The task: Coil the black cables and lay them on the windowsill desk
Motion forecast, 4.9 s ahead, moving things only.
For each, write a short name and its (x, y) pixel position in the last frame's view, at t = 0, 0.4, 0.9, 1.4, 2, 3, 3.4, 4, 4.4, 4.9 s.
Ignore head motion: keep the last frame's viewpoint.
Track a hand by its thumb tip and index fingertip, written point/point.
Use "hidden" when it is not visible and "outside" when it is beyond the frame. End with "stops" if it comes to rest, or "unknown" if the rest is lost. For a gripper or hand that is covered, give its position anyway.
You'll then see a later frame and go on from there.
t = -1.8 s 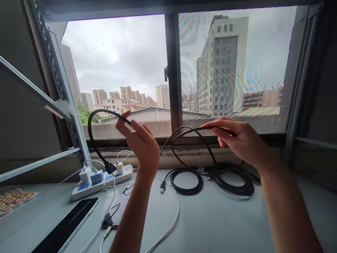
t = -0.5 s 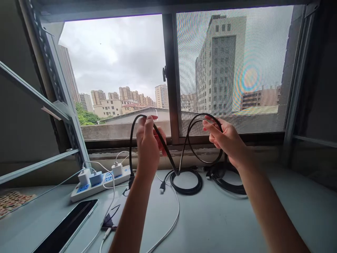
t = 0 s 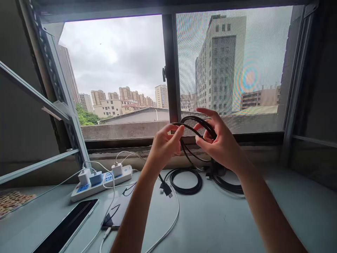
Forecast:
thick black HDMI cable: (194, 141) (200, 133) (197, 136) (191, 142) (205, 139) (198, 127) (189, 138) (206, 139) (203, 141) (200, 144)
left hand: (187, 127)/(183, 135) (184, 134)/(172, 123) (175, 124)/(173, 143) (174, 130)/(166, 142) (209, 154)/(212, 171) (184, 130)/(185, 133) (178, 128)/(180, 132) (177, 121)/(191, 138) (176, 125)/(185, 134) (189, 125)/(189, 142)
right hand: (194, 138)/(196, 111) (211, 122)/(210, 107) (210, 122)/(208, 108) (193, 130)/(194, 119) (206, 125)/(201, 123) (216, 120)/(216, 107) (191, 128)/(196, 113) (215, 117)/(212, 109) (209, 119)/(206, 113) (204, 121)/(203, 117)

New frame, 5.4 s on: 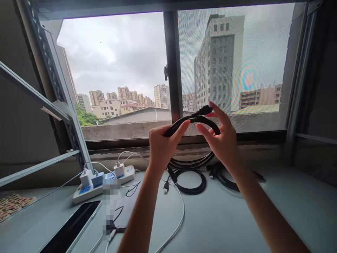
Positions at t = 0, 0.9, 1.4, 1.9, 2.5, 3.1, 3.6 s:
thick black HDMI cable: (193, 141) (203, 141) (204, 147) (202, 145) (191, 155) (189, 177) (189, 176)
left hand: (189, 123)/(177, 144) (194, 121)/(178, 146) (186, 117)/(174, 141) (186, 122)/(179, 142) (180, 154)/(182, 160) (182, 174)/(178, 170) (181, 171)/(177, 171)
right hand: (199, 123)/(208, 105) (210, 123)/(221, 137) (203, 126)/(205, 109) (202, 122)/(205, 119) (196, 139)/(197, 138) (195, 167)/(196, 165) (195, 167)/(196, 164)

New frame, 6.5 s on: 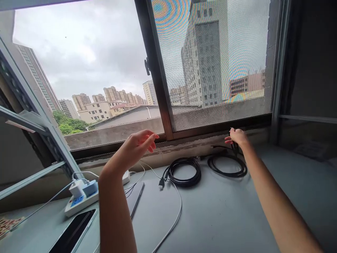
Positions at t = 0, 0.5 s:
bundled black cable: (231, 140) (238, 116)
left hand: (158, 137)/(158, 142) (160, 130)/(159, 136)

